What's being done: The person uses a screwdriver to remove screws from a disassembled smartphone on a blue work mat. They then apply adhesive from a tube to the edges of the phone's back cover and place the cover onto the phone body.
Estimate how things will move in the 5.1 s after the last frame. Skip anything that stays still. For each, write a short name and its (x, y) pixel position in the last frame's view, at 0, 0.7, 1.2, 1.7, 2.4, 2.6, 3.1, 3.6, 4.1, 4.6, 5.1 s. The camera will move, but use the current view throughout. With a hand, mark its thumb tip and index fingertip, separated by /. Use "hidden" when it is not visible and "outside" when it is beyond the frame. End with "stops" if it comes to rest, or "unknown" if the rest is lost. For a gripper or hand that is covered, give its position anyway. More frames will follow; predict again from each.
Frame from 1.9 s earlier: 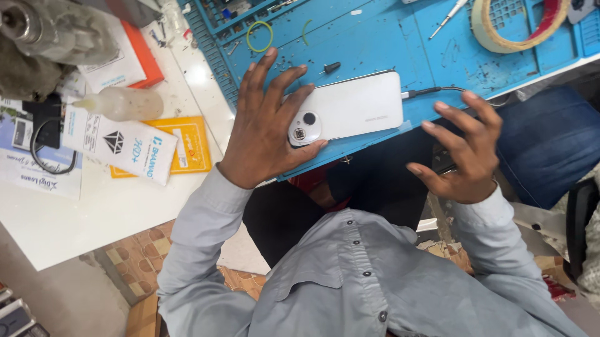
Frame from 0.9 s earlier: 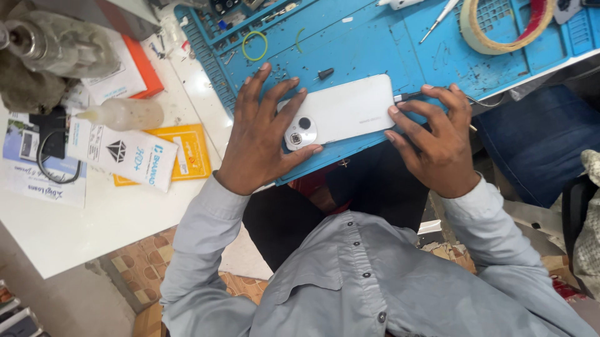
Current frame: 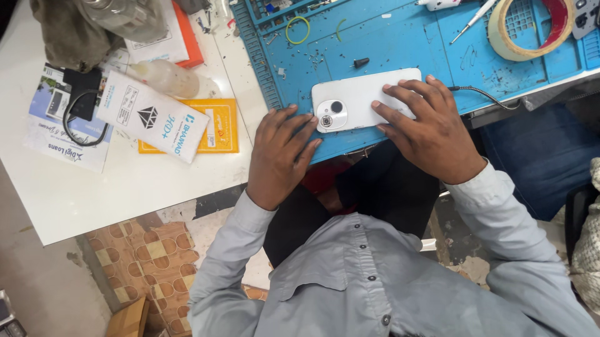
white smartphone with black screen: (367, 100) (367, 100) (367, 100) (371, 97) (387, 94) (507, 75) (482, 87) (483, 98) (433, 154) (391, 191) (510, 179)
left hand: (316, 143)/(314, 120) (361, 111)/(353, 79) (372, 113)/(375, 61) (345, 112)/(343, 67) (368, 51)/(369, 20) outside (435, 77)/(437, 43) (438, 93)/(440, 61) (404, 156)/(400, 129) (379, 191)/(381, 180) (500, 214)/(507, 176)
right hand: (382, 130)/(375, 105) (414, 111)/(427, 73) (411, 97)/(417, 66) (369, 123)/(379, 59) (373, 132)/(389, 25) (546, 100)/(440, 12) (560, 73)/(453, 75) (559, 76)/(440, 85) (482, 156)/(403, 135) (411, 215)/(410, 173) (475, 196)/(445, 165)

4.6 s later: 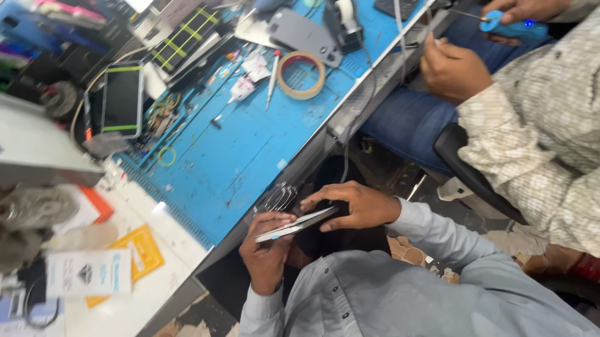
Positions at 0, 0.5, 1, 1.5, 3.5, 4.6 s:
white smartphone with black screen: (297, 225) (361, 170) (340, 180) (266, 192) (272, 191) (293, 167)
left hand: (291, 230)/(288, 221) (364, 198)/(349, 169) (344, 193)/(335, 179) (264, 195)/(258, 184) (268, 185)/(258, 175) (291, 168)/(289, 158)
right hand: (325, 234)/(305, 203) (352, 193)/(327, 182) (341, 203)/(329, 194) (328, 220)/(319, 211) outside outside

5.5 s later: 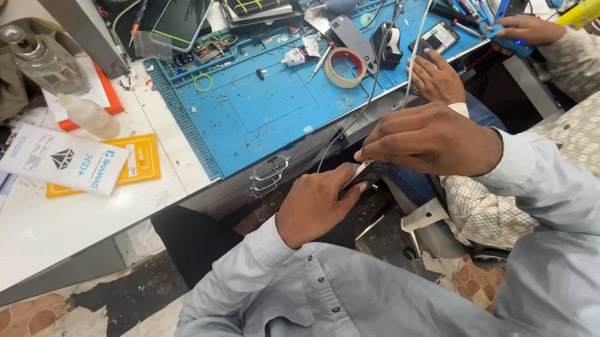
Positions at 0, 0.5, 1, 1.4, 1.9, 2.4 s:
white smartphone with black screen: (360, 178) (359, 182) (346, 171) (356, 181) (356, 179) (331, 175)
small SIM card tray: hidden hidden hidden (341, 152) (343, 138) (297, 115)
left hand: (363, 187)/(356, 174) (360, 193)/(351, 180) (345, 186)/(339, 169) (352, 196)/(346, 184) (351, 193)/(348, 182) (327, 187)/(323, 181)
right hand: (378, 165)/(362, 155) (375, 174)/(354, 163) (366, 183)/(339, 149) (351, 158)/(350, 145) (353, 142)/(354, 127) (293, 113)/(291, 105)

